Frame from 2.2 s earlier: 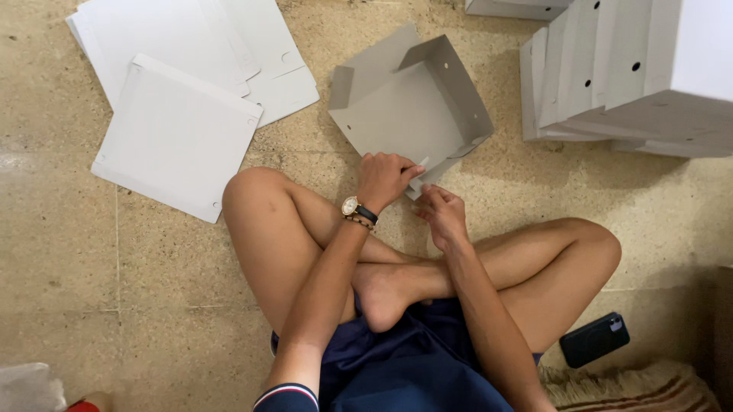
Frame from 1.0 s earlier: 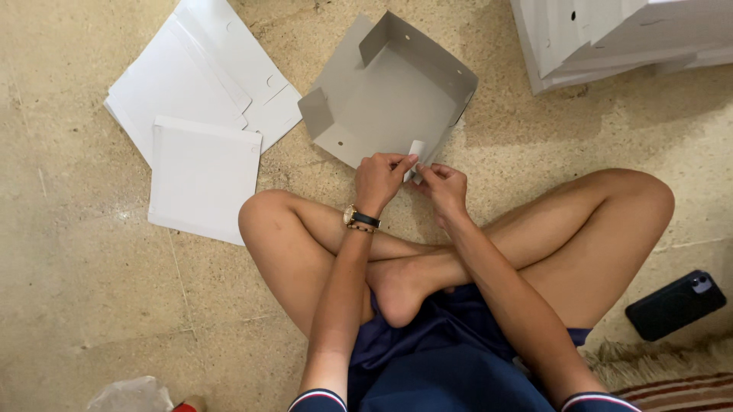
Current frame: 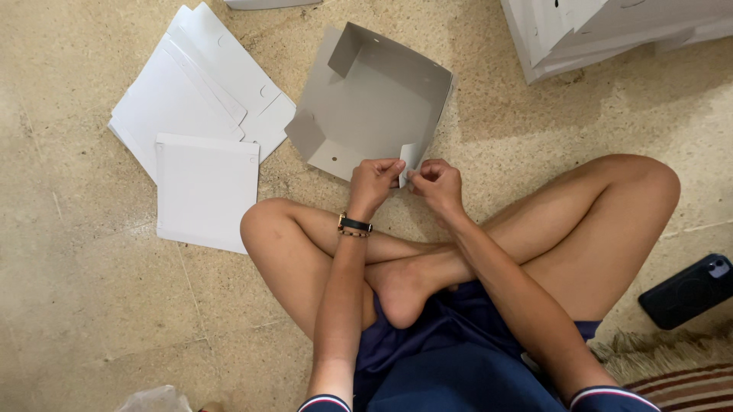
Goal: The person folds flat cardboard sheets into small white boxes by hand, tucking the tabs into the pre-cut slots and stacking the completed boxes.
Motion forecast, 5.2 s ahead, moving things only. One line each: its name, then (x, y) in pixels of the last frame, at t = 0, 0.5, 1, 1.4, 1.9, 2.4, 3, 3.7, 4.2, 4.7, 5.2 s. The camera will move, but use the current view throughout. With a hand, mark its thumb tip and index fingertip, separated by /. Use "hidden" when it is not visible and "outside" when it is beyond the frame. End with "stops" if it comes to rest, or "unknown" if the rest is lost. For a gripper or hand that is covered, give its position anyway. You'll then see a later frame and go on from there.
grey-lined cardboard box tray: (371, 105) (369, 109) (368, 110) (364, 116) (360, 117) (364, 115) (361, 115) (362, 117) (371, 117) (394, 116) (400, 123)
left hand: (404, 164)/(405, 161) (404, 164)/(405, 163) (401, 163)/(402, 164) (406, 163)/(406, 165) (401, 161)/(402, 166) (404, 166)/(408, 172) (402, 163)/(403, 166) (404, 163)/(404, 162) (398, 200)/(404, 175) (388, 200)/(384, 188) (392, 195)/(387, 193)
right hand: (409, 174)/(415, 179) (408, 174)/(413, 179) (406, 175)/(412, 181) (413, 168)/(417, 175) (409, 175)/(412, 175) (411, 169)/(415, 176) (409, 173)/(412, 173) (410, 170)/(409, 177) (424, 181)/(430, 144) (406, 196)/(398, 181) (401, 193)/(403, 198)

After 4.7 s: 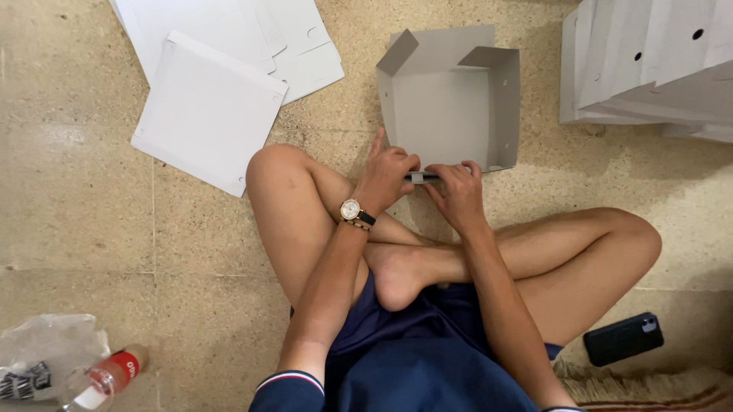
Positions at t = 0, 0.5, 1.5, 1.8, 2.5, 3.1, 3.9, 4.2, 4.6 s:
grey-lined cardboard box tray: (447, 105) (452, 114) (463, 119) (467, 118) (468, 121) (472, 119) (473, 121) (470, 122) (468, 142)
left hand: (410, 185)/(412, 171) (414, 181)/(412, 178) (415, 173)/(413, 175) (417, 175)/(417, 177) (425, 181)/(424, 183) (420, 174)/(418, 177) (455, 208)/(457, 167) (474, 214)/(463, 176) (476, 205)/(466, 194)
right hand: (427, 187)/(427, 169) (427, 182)/(429, 186) (469, 187)/(459, 186) (475, 189)/(466, 185) (483, 190)/(478, 185) (480, 192)/(473, 192) (503, 160)/(528, 147) (512, 163)/(536, 149) (504, 164)/(531, 147)

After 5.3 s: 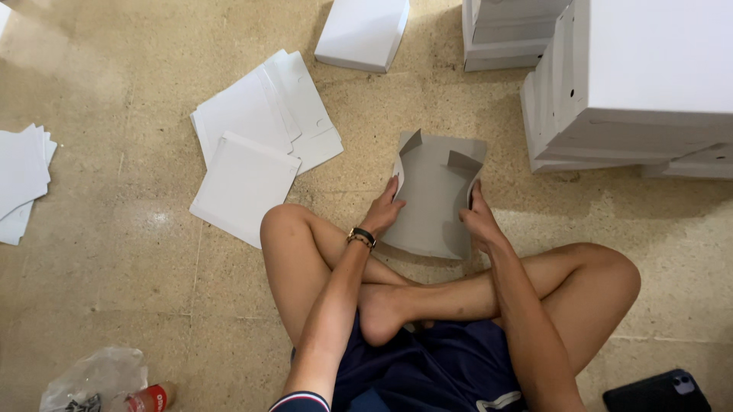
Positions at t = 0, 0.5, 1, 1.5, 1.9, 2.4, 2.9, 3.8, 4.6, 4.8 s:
grey-lined cardboard box tray: (435, 197) (426, 201) (418, 167) (398, 170) (395, 164) (390, 165) (390, 166) (395, 163) stops
left hand: (402, 202)/(395, 178) (388, 178)/(374, 136) (407, 221)/(411, 219) (417, 210)/(426, 189) (417, 203)/(419, 174) (451, 140)/(413, 124) (430, 162)/(422, 148) (426, 221)/(425, 194) stops
right hand: (461, 217)/(479, 183) (476, 189)/(489, 175) (454, 197)/(460, 190) (461, 199)/(463, 203) (444, 207)/(448, 205) (443, 212)/(443, 208) (443, 209)/(445, 204) (439, 208)/(445, 197) (431, 208)/(444, 200) (431, 209)/(443, 200)

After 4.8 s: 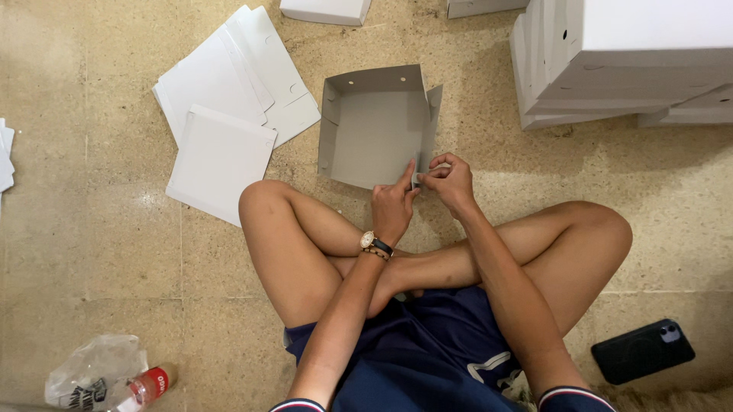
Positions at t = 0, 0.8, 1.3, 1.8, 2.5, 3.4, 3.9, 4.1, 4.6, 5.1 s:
grey-lined cardboard box tray: (378, 128) (381, 128) (406, 129) (412, 133) (411, 132) (422, 139) (425, 135) (425, 138) (416, 134) (397, 128)
left hand: (419, 191)/(413, 161) (410, 197)/(411, 170) (394, 206)/(394, 187) (392, 203)/(388, 198) (396, 204)/(393, 200) (398, 204)/(391, 202) (400, 199)/(397, 200) (397, 198)/(398, 203) (381, 195)/(387, 194) (407, 189)/(385, 189)
right hand: (418, 178)/(431, 167) (425, 178)/(425, 166) (411, 199)/(407, 179) (408, 201)/(409, 194) (405, 199)/(409, 199) (404, 202)/(406, 202) (413, 194)/(410, 199) (412, 195)/(410, 199) (406, 194)/(409, 181) (434, 178)/(433, 178)

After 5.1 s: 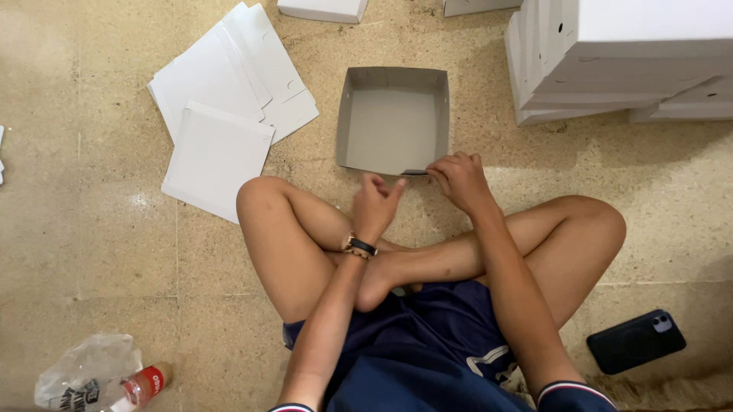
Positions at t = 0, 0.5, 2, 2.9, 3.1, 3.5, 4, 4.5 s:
grey-lined cardboard box tray: (393, 121) (398, 125) (374, 134) (372, 136) (370, 136) (369, 134) (367, 137) (376, 120)
left hand: (403, 181)/(382, 182) (412, 190)/(400, 184) (409, 167)/(414, 160) (404, 166)/(422, 152) (403, 164)/(420, 149) (402, 164)/(419, 151) (413, 176)/(425, 161) (403, 182)/(406, 167)
right hand: (430, 171)/(429, 171) (421, 174)/(419, 175) (427, 166)/(430, 169) (433, 166)/(434, 177) (430, 165)/(431, 177) (427, 164)/(430, 176) (429, 173)/(423, 176) (408, 182)/(405, 168)

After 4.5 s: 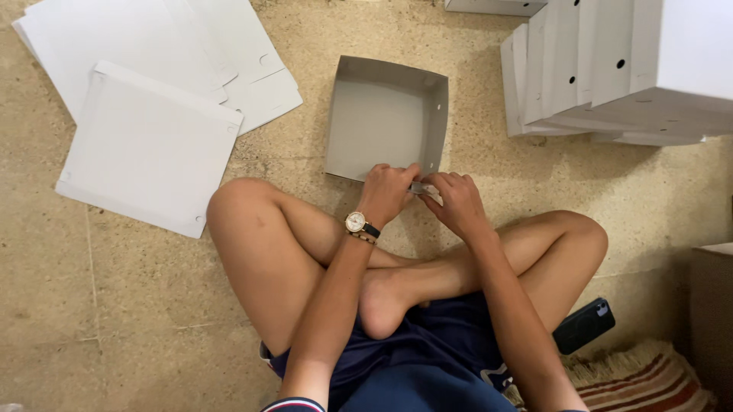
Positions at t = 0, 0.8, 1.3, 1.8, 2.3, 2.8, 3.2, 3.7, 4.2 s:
grey-lined cardboard box tray: (387, 122) (388, 123) (387, 130) (394, 138) (380, 108) (373, 118) (375, 120) (371, 121) (379, 126)
left hand: (410, 193)/(416, 177) (411, 186)/(411, 189) (417, 197)/(416, 182) (368, 152)/(339, 126) (345, 134)/(327, 122) (334, 141)/(322, 119) (335, 147)/(322, 121) stops
right hand: (423, 195)/(423, 181) (422, 186)/(423, 188) (425, 195)/(427, 194) (421, 145)/(440, 135) outside outside outside outside outside

